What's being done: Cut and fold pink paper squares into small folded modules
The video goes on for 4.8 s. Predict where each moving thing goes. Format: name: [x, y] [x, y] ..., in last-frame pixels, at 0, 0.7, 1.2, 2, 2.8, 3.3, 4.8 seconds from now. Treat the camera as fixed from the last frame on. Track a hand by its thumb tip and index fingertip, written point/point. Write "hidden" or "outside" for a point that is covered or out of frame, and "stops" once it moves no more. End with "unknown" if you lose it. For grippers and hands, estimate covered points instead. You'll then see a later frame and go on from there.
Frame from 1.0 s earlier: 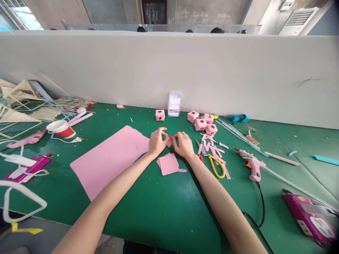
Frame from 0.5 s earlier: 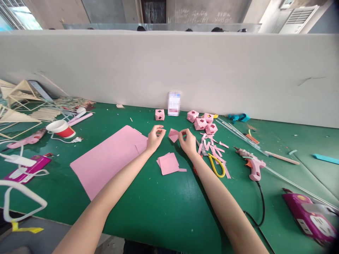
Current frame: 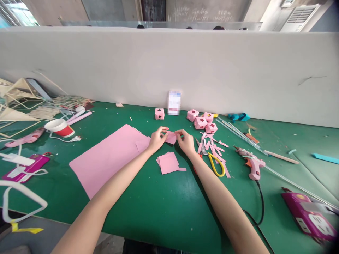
right hand: [178, 135]/[175, 134] [170, 138]/[172, 137] [174, 134]/[173, 136] [173, 135]/[172, 138] [174, 133]/[173, 135] [173, 133]/[173, 135] [177, 130]/[175, 134]

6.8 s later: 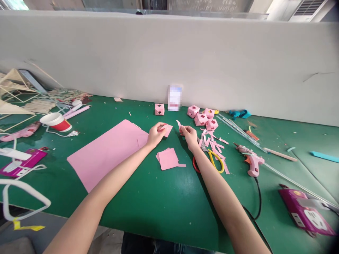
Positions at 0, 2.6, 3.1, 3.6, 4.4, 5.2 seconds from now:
creased pink paper piece: [166, 130] [145, 138] stops
pink paper square: [168, 159] [172, 160] [170, 155] [166, 149] [181, 119] [170, 87]
pink paper square: hidden hidden hidden hidden [169, 133] [159, 140]
left hand: [168, 129]/[167, 126] [166, 170]/[181, 144] unknown
right hand: [181, 125]/[180, 129] [265, 207]/[263, 159] [263, 177]/[256, 145] [244, 166]/[243, 135] unknown

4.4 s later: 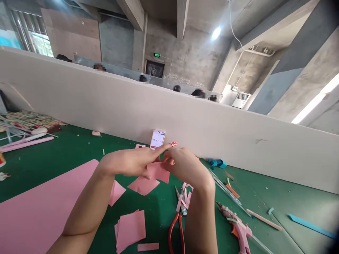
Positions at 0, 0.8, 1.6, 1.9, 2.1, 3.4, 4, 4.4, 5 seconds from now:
pink paper square: [158, 171] [150, 137] [158, 124] [157, 124] [156, 125] [153, 124] [153, 124] [152, 123] [151, 122]
pink paper square: [144, 185] [129, 195] stops
left hand: [151, 174]/[172, 145] [149, 125]/[146, 106] [154, 121]/[149, 109] [153, 119]/[150, 109] [154, 121]/[151, 110] [152, 120]/[147, 107] [152, 120]/[148, 109] [150, 119]/[145, 108] [149, 118]/[145, 108]

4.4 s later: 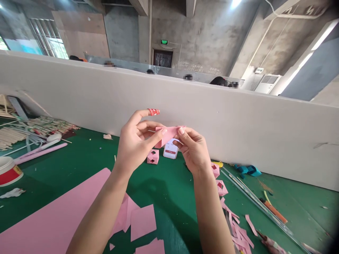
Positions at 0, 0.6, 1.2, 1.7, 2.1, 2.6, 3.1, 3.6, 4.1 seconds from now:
right hand: [179, 128]/[177, 131] [178, 129]/[180, 135] [178, 130]/[182, 138] [178, 131]/[182, 138] [176, 130]/[176, 136] [177, 130]/[178, 138] [178, 131]/[178, 132] [179, 132]/[182, 137] [180, 132]/[181, 134]

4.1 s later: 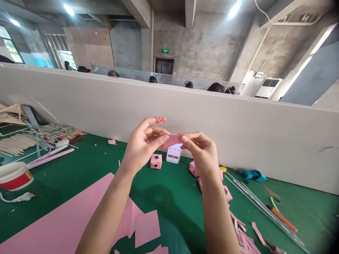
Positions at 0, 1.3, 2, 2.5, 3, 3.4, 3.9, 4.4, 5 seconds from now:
pink paper square: [171, 140] [171, 141] [168, 141] [167, 141] [167, 138] [168, 136] [167, 133] [170, 131] [167, 137]
left hand: [170, 135]/[164, 122] [170, 134]/[163, 120] [169, 136]/[161, 120] [165, 133]/[156, 118] [163, 133]/[152, 115] [163, 132]/[151, 115] [161, 129]/[150, 114] [167, 132]/[160, 119] [176, 136]/[170, 125]
right hand: [182, 138]/[183, 139] [179, 137]/[178, 140] [172, 138]/[168, 148] [166, 140]/[167, 153] [163, 141]/[167, 153] [162, 141]/[167, 152] [164, 141]/[166, 148] [181, 135]/[179, 141] [174, 142]/[171, 144]

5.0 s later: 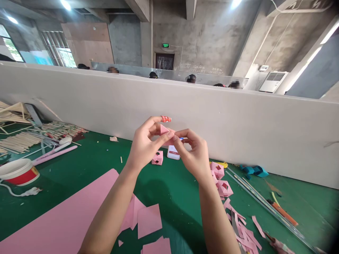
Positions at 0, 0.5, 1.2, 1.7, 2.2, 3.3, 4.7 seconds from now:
pink paper square: [167, 133] [167, 137] [166, 137] [169, 136] [173, 136] [175, 137] [169, 133]
left hand: [176, 132]/[170, 121] [169, 134]/[158, 122] [172, 128]/[162, 118] [162, 123]/[153, 114] [171, 131]/[166, 118] [170, 136]/[171, 120] [167, 129]/[159, 113]
right hand: [174, 138]/[172, 141] [187, 133]/[186, 137] [173, 140]/[173, 146] [177, 139]/[176, 144] [179, 136]/[174, 139] [183, 134]/[181, 129] [177, 137]/[175, 128]

